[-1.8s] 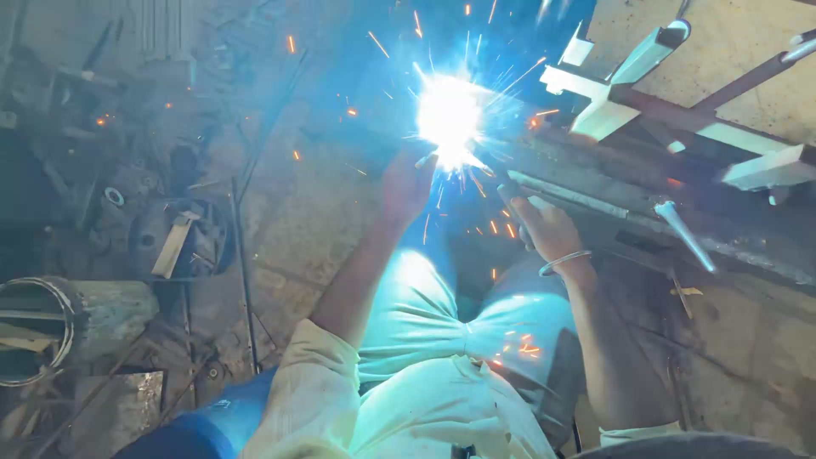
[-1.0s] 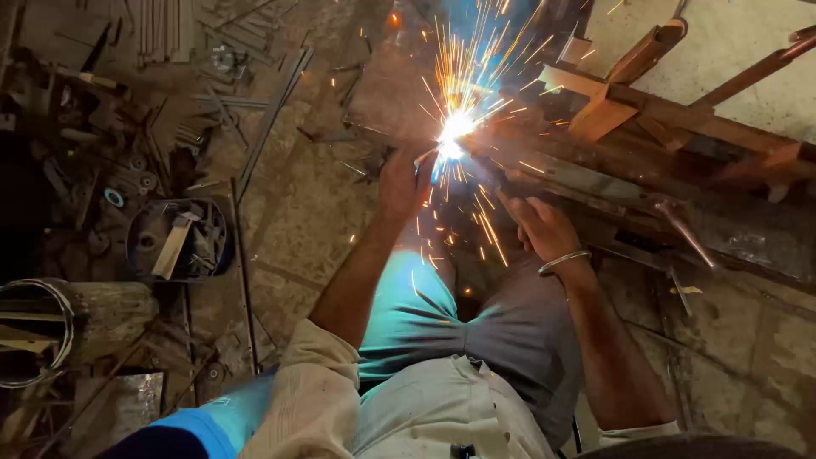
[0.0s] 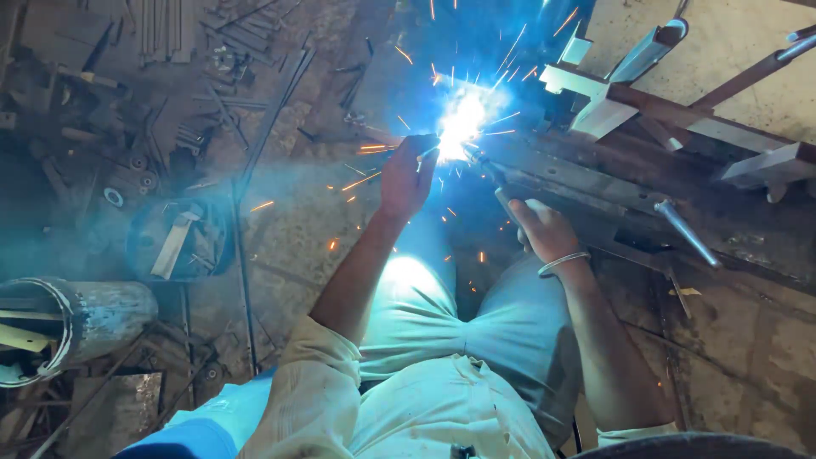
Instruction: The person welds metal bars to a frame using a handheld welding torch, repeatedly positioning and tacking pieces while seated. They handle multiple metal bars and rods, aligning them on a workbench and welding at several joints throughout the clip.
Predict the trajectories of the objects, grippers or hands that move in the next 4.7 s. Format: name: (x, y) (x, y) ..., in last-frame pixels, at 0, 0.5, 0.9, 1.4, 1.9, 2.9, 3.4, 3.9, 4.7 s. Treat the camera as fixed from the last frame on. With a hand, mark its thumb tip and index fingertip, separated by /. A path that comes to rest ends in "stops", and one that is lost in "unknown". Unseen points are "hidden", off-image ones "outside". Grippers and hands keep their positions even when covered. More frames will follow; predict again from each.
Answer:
welding torch: (501, 193) (498, 191) (501, 192) (531, 194) (563, 261) (610, 281) (619, 280) (611, 287) (522, 205)
flat steel bar with two end rods: (567, 173) (566, 173) (565, 174) (560, 176) (568, 179) (804, 221) (563, 157) (556, 132) (566, 170)
left hand: (433, 150)/(433, 139) (434, 151)/(432, 139) (436, 150)/(435, 139) (453, 113)/(444, 110) (613, 174)/(601, 150) outside outside/(722, 159) outside/(505, 22) (452, 170)/(432, 156)
right hand: (516, 202)/(519, 225) (513, 202)/(519, 229) (514, 204)/(516, 224) (547, 225)/(544, 238) (566, 276)/(566, 293) (618, 322)/(608, 328) (623, 317)/(613, 326) (620, 321)/(612, 327) (539, 237)/(549, 230)

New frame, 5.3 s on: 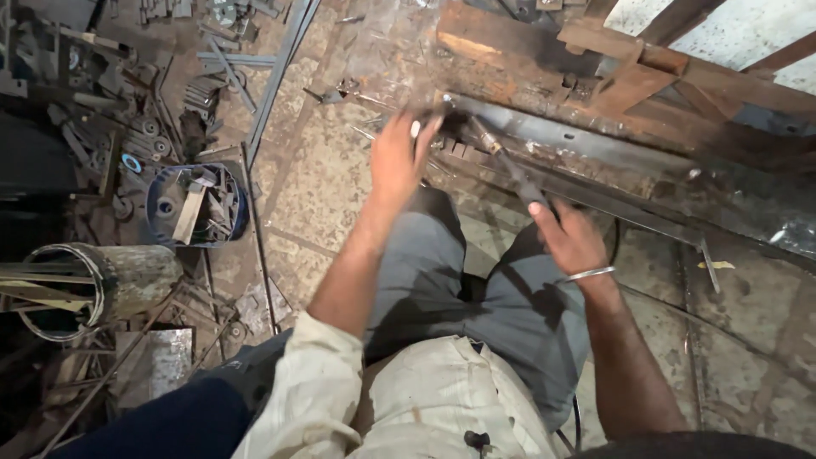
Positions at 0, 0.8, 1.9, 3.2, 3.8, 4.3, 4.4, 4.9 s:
welding torch: (514, 172) (515, 174) (506, 156) (501, 151) stops
left hand: (435, 120)/(425, 108) (449, 49)/(440, 44) (469, 57)/(455, 48) (466, 50)/(463, 41) (469, 49)/(466, 28) (472, 52)/(465, 33) stops
right hand: (536, 206)/(542, 216) (535, 209)/(546, 220) (520, 180)/(534, 197) (524, 199)/(516, 182) (518, 194)/(520, 186) (509, 187)/(521, 197) (513, 180)/(529, 201) (514, 178)/(531, 207)

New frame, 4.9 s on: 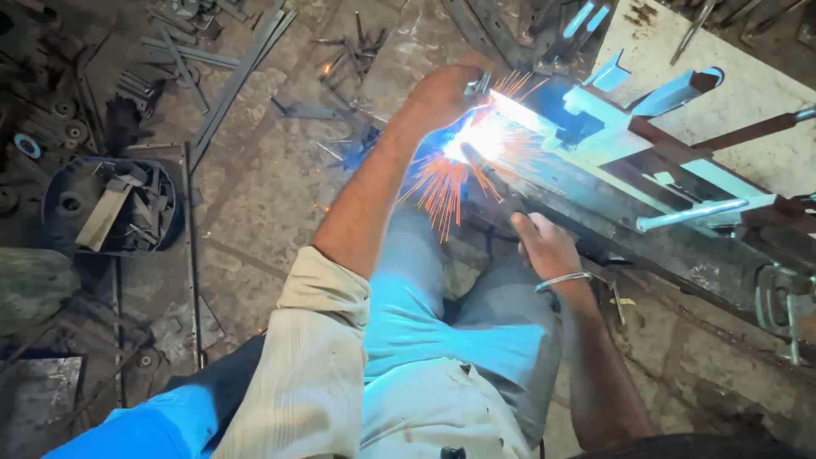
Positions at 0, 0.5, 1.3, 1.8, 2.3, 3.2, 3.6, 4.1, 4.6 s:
welding torch: (501, 193) (501, 193) (502, 192) (502, 193) (501, 195) (505, 190) (505, 188) (506, 190) (530, 193)
left hand: (488, 102)/(480, 87) (483, 97)/(489, 67) (485, 99)/(477, 93) (483, 98)/(474, 92) (482, 97)/(474, 92) (483, 92)/(474, 90) (480, 95)/(473, 88) (480, 93)/(475, 88) (468, 79)/(459, 76)
right hand: (517, 215)/(523, 242) (515, 213)/(522, 241) (516, 213)/(519, 240) (516, 213)/(522, 237) (514, 212)/(519, 238) (517, 209)/(521, 235) (517, 207)/(520, 236) (518, 206)/(521, 234) (536, 228)/(530, 226)

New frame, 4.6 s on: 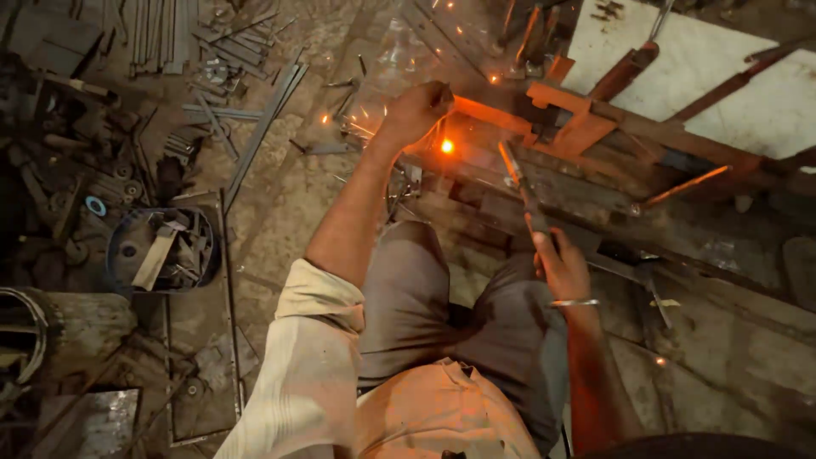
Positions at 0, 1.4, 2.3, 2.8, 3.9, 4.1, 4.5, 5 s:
welding torch: (529, 201) (502, 259) (499, 244) (503, 245) (507, 244) (508, 246) (499, 247) (494, 246)
flat steel bar with two end rods: (542, 179) (437, 156) (291, 186) (246, 225) hidden hidden hidden hidden
left hand: (453, 103)/(445, 102) (305, 40)/(315, 81) outside outside/(23, 176) (266, 88)/(250, 83) (259, 103)/(254, 94) (462, 46)/(453, 26) (498, 7)/(473, 4)
right hand: (537, 236)/(535, 235) (507, 282)/(527, 273) (509, 269)/(527, 255) (515, 273)/(531, 257) (520, 272)/(539, 260) (522, 271)/(538, 259) (502, 262)/(513, 258) (498, 264)/(509, 264)

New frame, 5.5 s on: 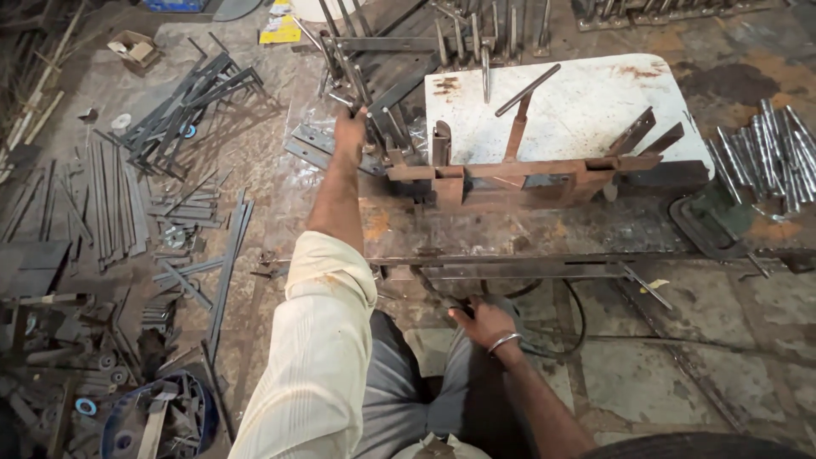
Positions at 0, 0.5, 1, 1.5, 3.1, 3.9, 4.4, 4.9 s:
welding torch: (446, 298) (448, 300) (450, 302) (450, 308) (457, 281) (452, 287) (452, 274) (447, 269)
flat steel bar with two end rods: (485, 41) (485, 41) (485, 41) (474, 24) hidden (414, 212) (449, 215) (440, 212)
left hand: (364, 107)/(360, 107) (354, 111)/(350, 119) (443, 50)/(439, 40) (465, 89)/(471, 89) unknown
right hand: (451, 311)/(470, 303) (451, 315)/(474, 317) (449, 314)/(467, 310) (449, 314)/(464, 305) (465, 300)/(481, 290) (463, 304)/(481, 289) (474, 299)/(484, 285) (464, 294)/(474, 286)

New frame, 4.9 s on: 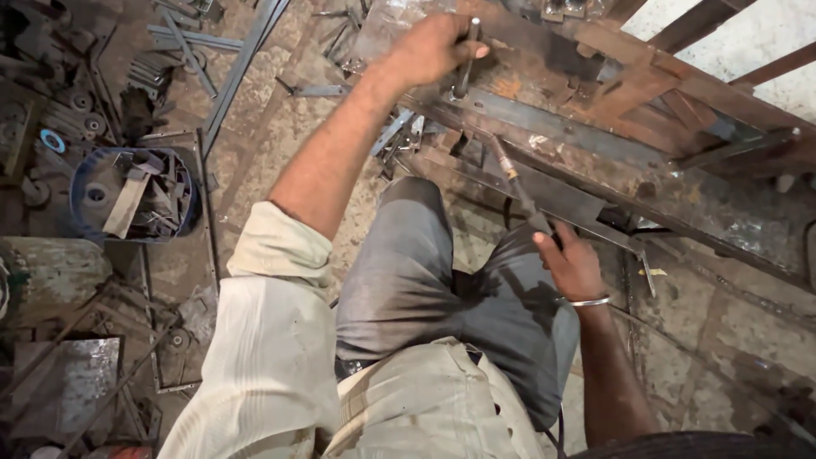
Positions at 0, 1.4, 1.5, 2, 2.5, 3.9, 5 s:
welding torch: (525, 199) (517, 193) (513, 193) (519, 189) (522, 192) (497, 220) (503, 224)
flat steel bar with two end rods: (567, 133) (561, 115) (559, 120) (551, 124) (553, 115) (521, 144) (472, 133)
left hand: (485, 53)/(470, 52) (424, 122)/(416, 100) (425, 130)/(417, 107) (446, 97)/(437, 78) (468, 18)/(450, 28) outside/(429, 26) (303, 3)/(358, 66)
right hand: (537, 235)/(543, 229) (534, 233)/(544, 216) (532, 232)/(542, 216) (530, 225)/(543, 218) (534, 227)/(542, 224) (512, 252)/(526, 235) (516, 253)/(530, 236)

